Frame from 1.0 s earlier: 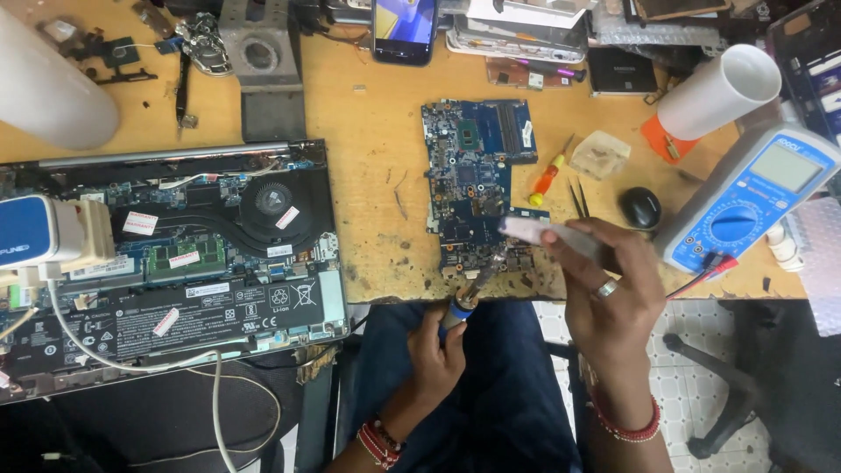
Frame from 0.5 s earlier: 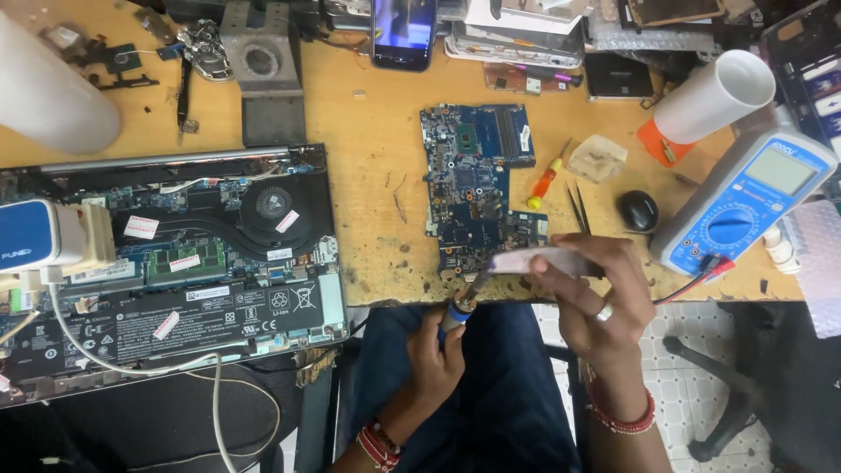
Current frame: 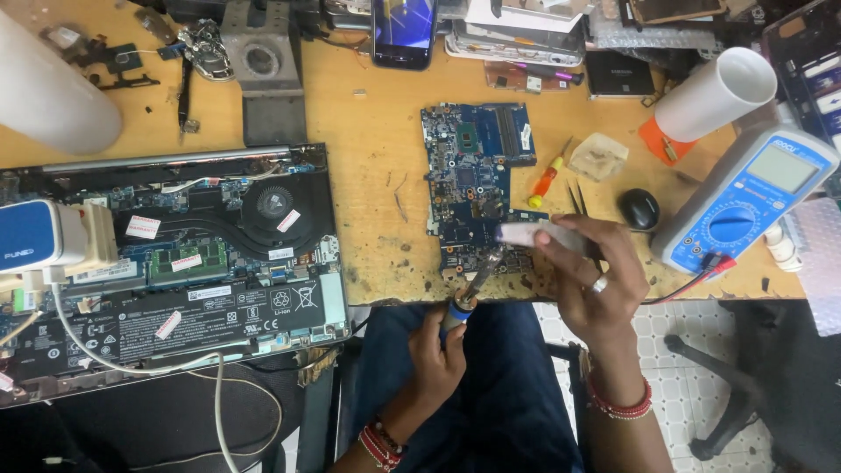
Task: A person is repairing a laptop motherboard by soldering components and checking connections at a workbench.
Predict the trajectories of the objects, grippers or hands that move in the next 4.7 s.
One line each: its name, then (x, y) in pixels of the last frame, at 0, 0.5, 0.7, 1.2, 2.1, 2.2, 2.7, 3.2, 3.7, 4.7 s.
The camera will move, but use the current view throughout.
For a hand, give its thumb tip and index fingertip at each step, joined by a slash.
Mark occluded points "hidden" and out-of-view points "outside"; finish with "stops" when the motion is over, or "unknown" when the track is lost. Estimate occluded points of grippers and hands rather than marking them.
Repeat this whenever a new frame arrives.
pale pink utility knife: (548, 236) (554, 244) (532, 256) (523, 263) (534, 241) (521, 257) (524, 252) (539, 241) (542, 243) (534, 258)
right hand: (548, 242)/(540, 239) (557, 250)/(547, 249) (534, 269)/(525, 258) (530, 267)/(526, 262) (548, 244)/(532, 244) (531, 260)/(522, 259) (531, 257)/(524, 254) (547, 243)/(541, 242) (547, 242)/(549, 243) (539, 258)/(541, 258)

